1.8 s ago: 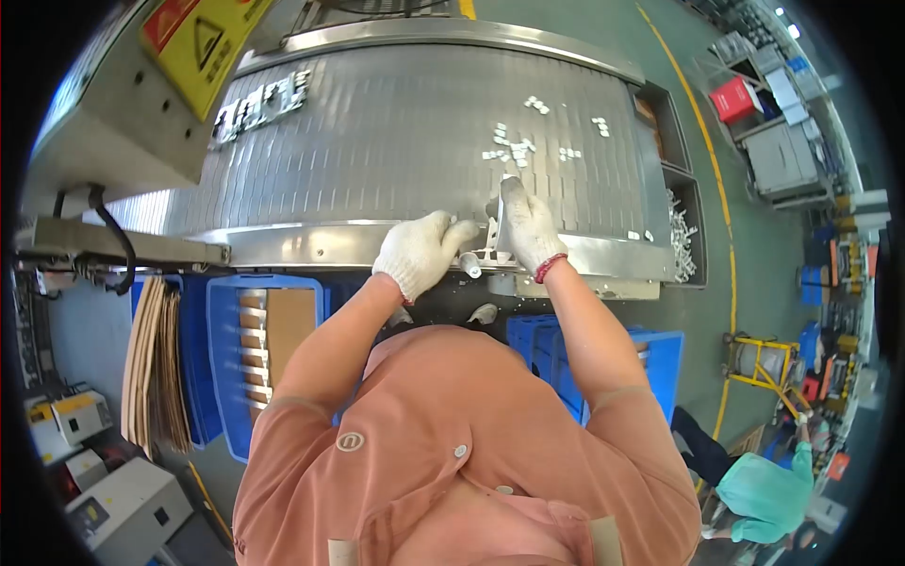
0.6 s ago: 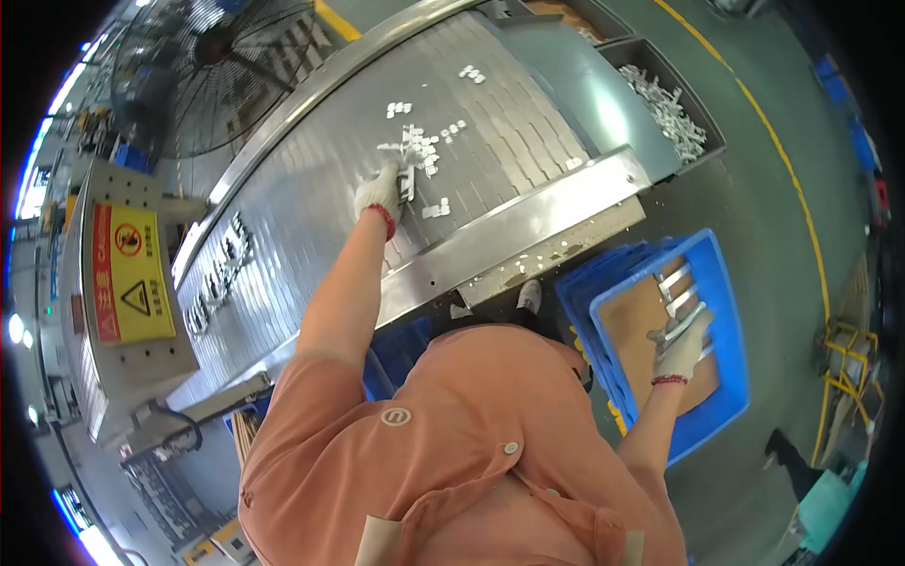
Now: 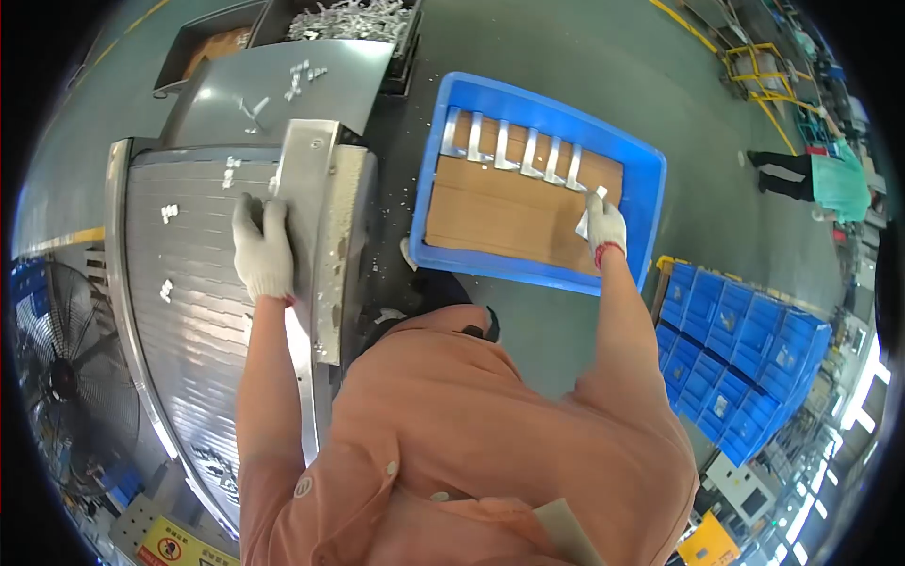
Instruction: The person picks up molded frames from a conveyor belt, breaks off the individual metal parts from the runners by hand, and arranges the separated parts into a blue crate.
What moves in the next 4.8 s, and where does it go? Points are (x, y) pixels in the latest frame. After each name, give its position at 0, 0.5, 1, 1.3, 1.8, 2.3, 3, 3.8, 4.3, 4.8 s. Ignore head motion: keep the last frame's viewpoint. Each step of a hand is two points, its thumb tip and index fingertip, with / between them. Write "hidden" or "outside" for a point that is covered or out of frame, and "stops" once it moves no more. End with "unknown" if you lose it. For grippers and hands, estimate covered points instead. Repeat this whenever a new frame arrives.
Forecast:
L-shaped metal part: (591, 212) (593, 171) (595, 163) hidden hidden hidden hidden hidden hidden hidden
cast metal frame with runner: (216, 464) (216, 464) (216, 464) (216, 464) (216, 464) (211, 462) (213, 430) (213, 370) (221, 374) (217, 360)
L-shaped metal part: hidden hidden hidden hidden hidden hidden (215, 458) (195, 395) (202, 400) (192, 382)
L-shaped metal part: hidden hidden hidden hidden hidden hidden (199, 430) (188, 349) (197, 354) (194, 337)
left hand: (275, 202)/(250, 199) (302, 203)/(271, 197) (300, 202)/(272, 196) (296, 208)/(276, 198) (212, 437)/(212, 445) (211, 472)/(218, 463) (230, 444)/(227, 432) (230, 389)/(219, 383) (180, 405)/(201, 390) (174, 394)/(179, 392)
right hand: (593, 194)/(590, 210) (593, 161)/(604, 167) (586, 165)/(601, 174) (577, 151)/(593, 152) (470, 121)/(489, 110) (458, 198)/(478, 176) (182, 389)/(190, 357) (185, 350)/(207, 331) (194, 372)/(219, 353) (190, 361)/(215, 347)

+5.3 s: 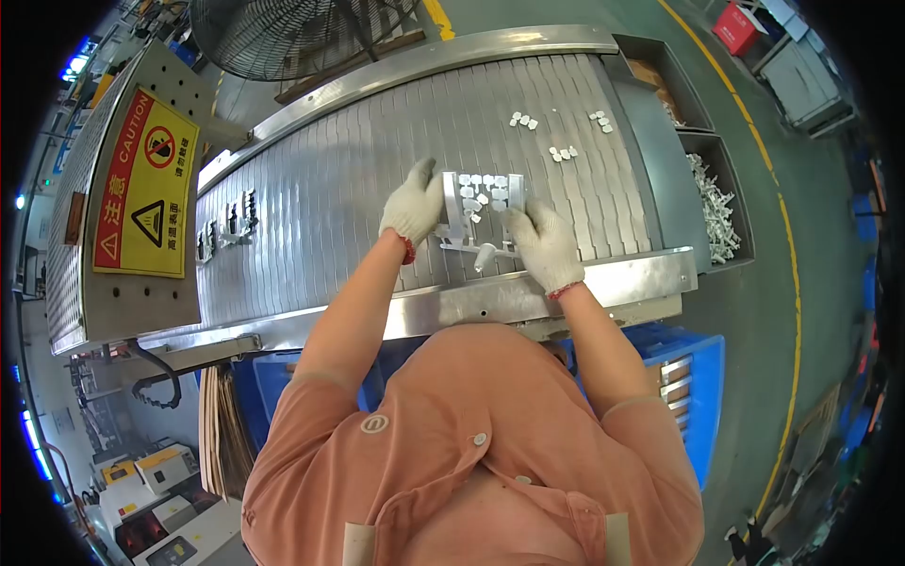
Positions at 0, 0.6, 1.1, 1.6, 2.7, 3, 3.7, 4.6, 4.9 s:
cast metal frame with runner: (482, 226) (488, 235) (492, 240) (490, 246) (449, 309) (370, 367) (320, 335) (352, 365) (342, 372)
L-shaped metal part: (452, 207) (455, 214) (463, 199) (456, 197) (341, 316) (318, 343) (246, 484) (302, 470) (306, 470)
L-shaped metal part: (516, 207) (523, 202) (528, 205) (523, 197) (482, 252) (388, 275) (310, 291) (346, 312) (334, 318)
left hand: (448, 174)/(431, 167) (465, 178)/(484, 198) (478, 187)/(470, 204) (463, 181)/(465, 206) (463, 267)/(429, 266) (364, 312)/(372, 317) (256, 448)/(275, 442) (314, 459)/(319, 467) (316, 459)/(322, 466)
right hand: (510, 213)/(521, 224) (520, 203)/(518, 219) (525, 191)/(514, 203) (510, 179)/(528, 183) (476, 223)/(486, 237) (383, 279)/(407, 272) (283, 283)/(308, 285) (323, 304)/(349, 305) (313, 310)/(336, 312)

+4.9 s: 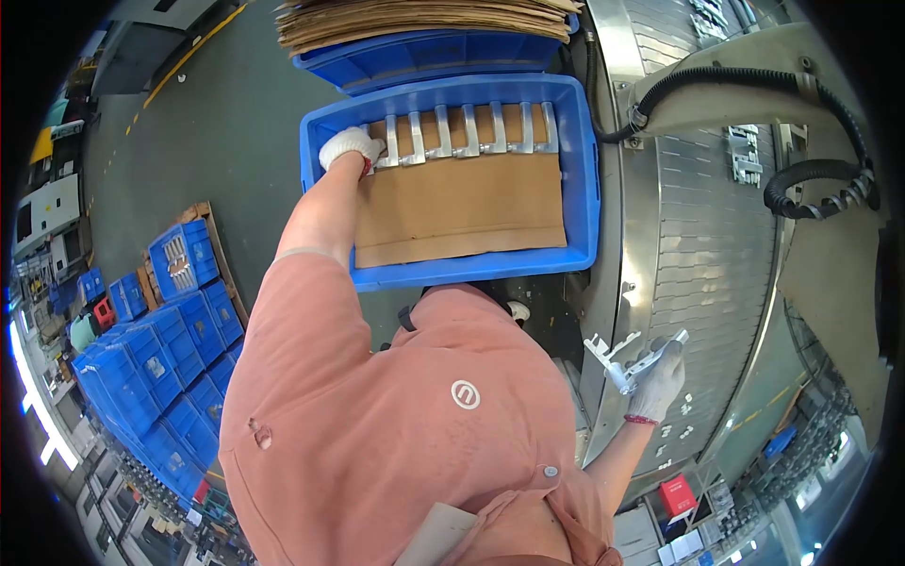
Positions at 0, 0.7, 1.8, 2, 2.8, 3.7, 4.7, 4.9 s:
cast metal frame with runner: (615, 366) (620, 369) (621, 456) (632, 441) (657, 401) (635, 476) (646, 461) (646, 460)
L-shaped metal part: (366, 143) (390, 203) hidden hidden hidden hidden hidden hidden
L-shaped metal part: (659, 354) (670, 376) (642, 474) (655, 462) (614, 490) (457, 518) (412, 490) (417, 494)
left hand: (379, 142)/(360, 143) (650, 366)/(643, 326) (636, 478)/(637, 451) (649, 455)/(647, 431) (670, 400)/(671, 375) (646, 478)/(639, 471) (636, 469)/(664, 449) (637, 468)/(663, 448)
right hand: (677, 341)/(658, 342) (675, 367)/(668, 360) (656, 463)/(632, 444) (671, 455)/(648, 436) (623, 498)/(615, 479) (450, 519)/(451, 504) (408, 483)/(401, 477) (409, 486)/(405, 482)

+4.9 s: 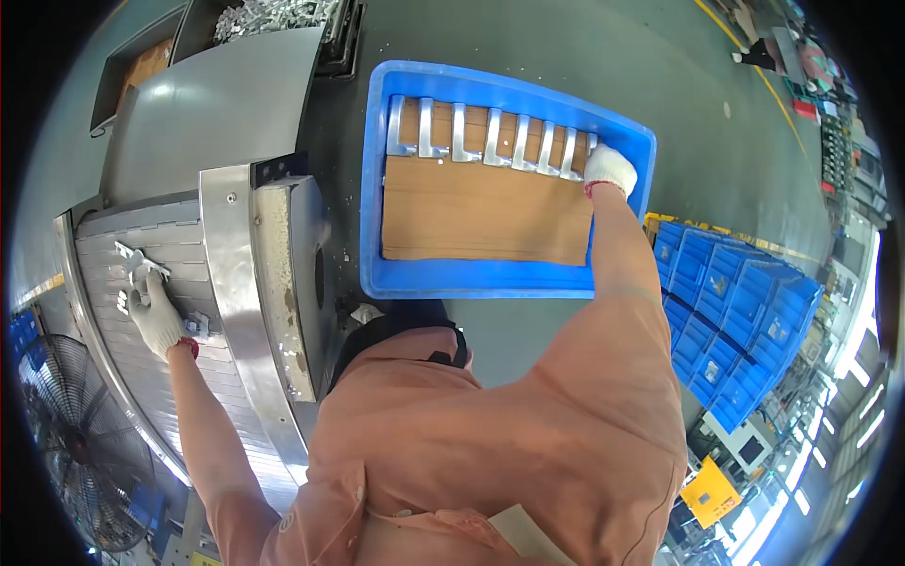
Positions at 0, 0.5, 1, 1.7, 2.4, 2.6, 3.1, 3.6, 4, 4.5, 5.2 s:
cast metal frame with runner: (144, 265) (133, 277) (130, 194) hidden hidden hidden hidden hidden hidden hidden hidden
L-shaped metal part: (591, 154) (589, 158) (587, 163) (590, 182) (590, 182) hidden hidden hidden hidden hidden hidden
cast metal frame with runner: (247, 510) (247, 510) (247, 510) (247, 510) (247, 510) (247, 510) (247, 510) (247, 510) (247, 510) (238, 500) (222, 509)
left hand: (152, 271)/(135, 290) (146, 285)/(135, 287) (142, 212)/(121, 218) (164, 255)/(146, 248) (201, 350)/(185, 343) (221, 362)/(202, 356) (212, 365)/(196, 362) (212, 397)/(199, 389) (255, 509)/(261, 509) (245, 504)/(250, 496) (230, 501)/(231, 491)
right hand: (594, 159)/(596, 161) (583, 161)/(591, 161) (573, 182)/(576, 176) (526, 151)/(531, 135) (241, 314)/(238, 277) outside/(213, 551) outside outside (234, 396)/(216, 376) (237, 398)/(224, 385) (231, 401)/(220, 387)

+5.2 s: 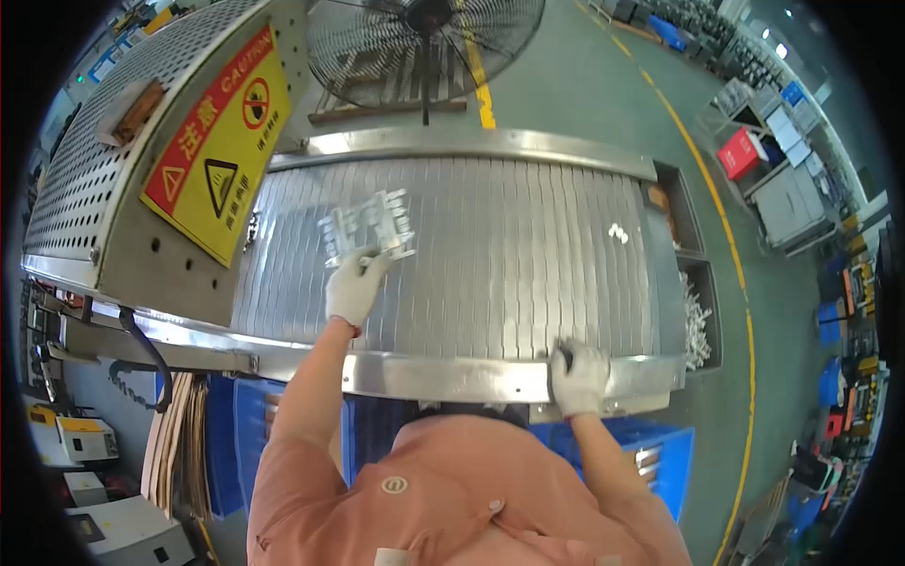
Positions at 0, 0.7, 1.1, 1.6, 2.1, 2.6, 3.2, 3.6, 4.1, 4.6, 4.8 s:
cast metal frame with runner: (366, 232) (528, 291) (529, 290) (542, 304) (545, 314) (541, 321) (545, 326) (537, 336) (537, 340) (531, 342) (529, 356)
L-shaped metal part: (342, 233) (517, 278) (520, 272) (536, 280) (542, 278) (534, 294) (534, 287) (532, 287) (532, 295) (528, 287) (524, 296)
L-shaped metal part: (385, 221) (561, 286) (562, 281) (581, 293) (581, 293) (579, 299) (576, 300) (571, 310) (572, 296) (569, 298) (559, 297)
left hand: (385, 259)/(377, 256) (543, 337)/(528, 315) (541, 329)/(526, 308) (538, 310)/(519, 288) (551, 280)/(525, 279) (550, 259)/(546, 278) (548, 272)/(525, 288) (546, 270)/(524, 290) (533, 264)/(516, 289) (554, 289)/(516, 290) (553, 296)/(517, 304)
right hand: (561, 353)/(568, 342) (562, 284)/(571, 292) (585, 277)/(573, 287) (573, 296)/(563, 314) (570, 300)/(569, 315) (572, 300)/(565, 318) (580, 285)/(563, 286) (572, 283)/(553, 289) (566, 292)/(569, 311) (558, 292)/(564, 312) (551, 295)/(547, 304)

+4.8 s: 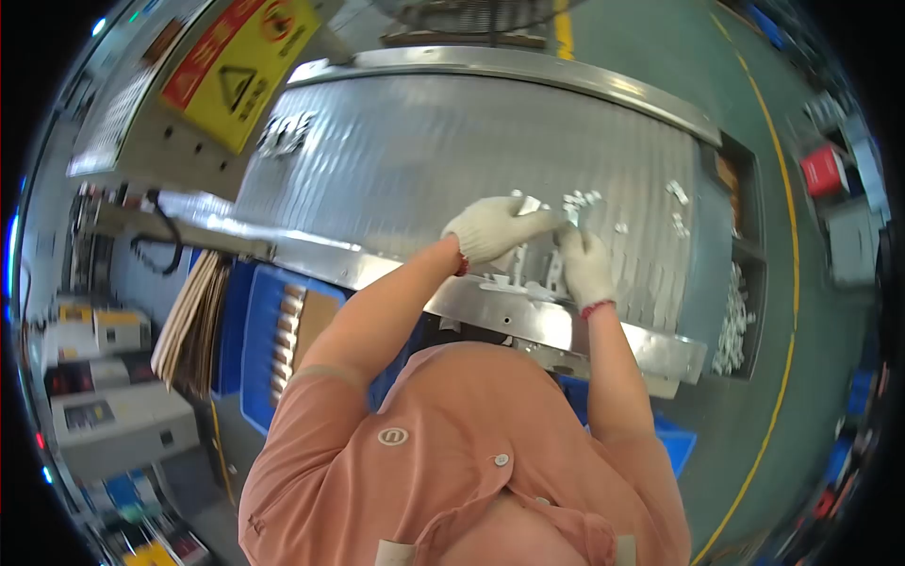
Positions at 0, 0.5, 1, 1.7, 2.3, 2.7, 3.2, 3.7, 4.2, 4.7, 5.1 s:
cast metal frame with runner: (526, 286) (621, 270) (490, 287) (471, 305) (460, 293) (413, 290) (414, 283) (403, 287) (419, 304) (474, 215) (593, 209)
L-shaped metal part: (526, 215) (306, 274) (317, 323) (333, 303) (344, 302) (340, 302) (319, 300) (319, 300) (319, 300) hidden hidden
L-shaped metal part: (571, 229) (629, 238) (492, 258) (483, 280) (471, 263) (425, 256) (447, 251) (438, 242) (503, 240) (669, 410) (603, 466)
left hand: (554, 220)/(522, 226) (325, 269)/(324, 273) (315, 310)/(327, 321) (346, 309)/(347, 309) (352, 312)/(351, 313) (349, 308)/(351, 307) (298, 287)/(301, 283) (387, 257)/(392, 264) (432, 289)/(411, 287) (466, 207)/(458, 216) (588, 207)/(570, 196)
right hand: (564, 225)/(563, 237) (625, 207)/(615, 217) (481, 226)/(489, 248) (476, 245)/(483, 269) (463, 231)/(473, 255) (414, 230)/(425, 247) (436, 226)/(459, 240) (425, 216)/(451, 235) (491, 229)/(522, 244) (690, 407)/(676, 398) (623, 465)/(610, 463)

